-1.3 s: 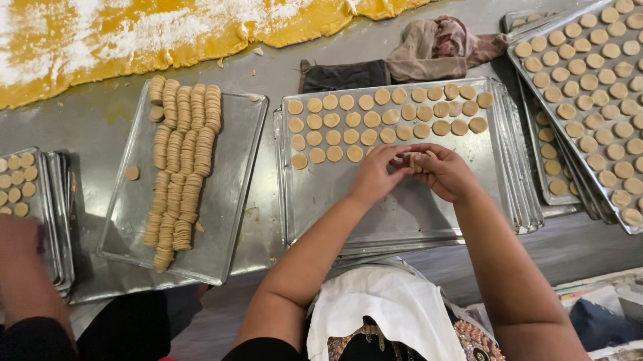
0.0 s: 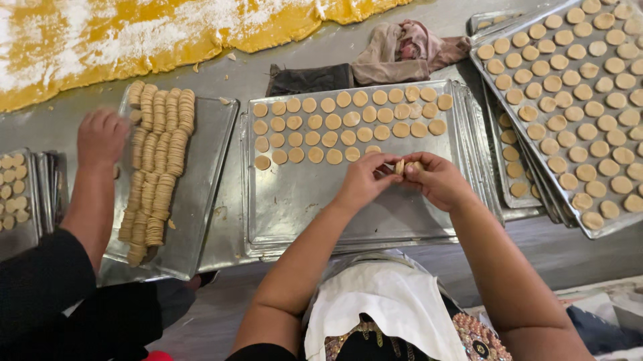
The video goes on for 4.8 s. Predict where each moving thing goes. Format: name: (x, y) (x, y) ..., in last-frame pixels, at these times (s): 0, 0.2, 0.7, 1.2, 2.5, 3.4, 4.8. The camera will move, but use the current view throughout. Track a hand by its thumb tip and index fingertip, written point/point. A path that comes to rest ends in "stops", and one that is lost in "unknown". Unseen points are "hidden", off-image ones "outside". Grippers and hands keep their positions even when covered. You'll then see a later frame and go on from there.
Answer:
small stack of dough rounds: (408, 167) (410, 180) (404, 181) hidden (427, 157) hidden (355, 188)
round dough disc: hidden hidden hidden (392, 159) hidden hidden (375, 151)
round dough disc: hidden hidden hidden (410, 161) hidden hidden (391, 149)
left hand: (398, 178)/(400, 158) (395, 191)/(398, 170) (391, 184)/(396, 170) (387, 150)/(395, 144) (422, 168)/(422, 148) (406, 154)/(410, 146) (339, 191)/(341, 178)
right hand: (410, 168)/(404, 163) (409, 185)/(406, 172) (409, 186)/(407, 173) (414, 157)/(417, 153) (440, 160)/(433, 148) (440, 141)/(440, 135) (361, 189)/(355, 182)

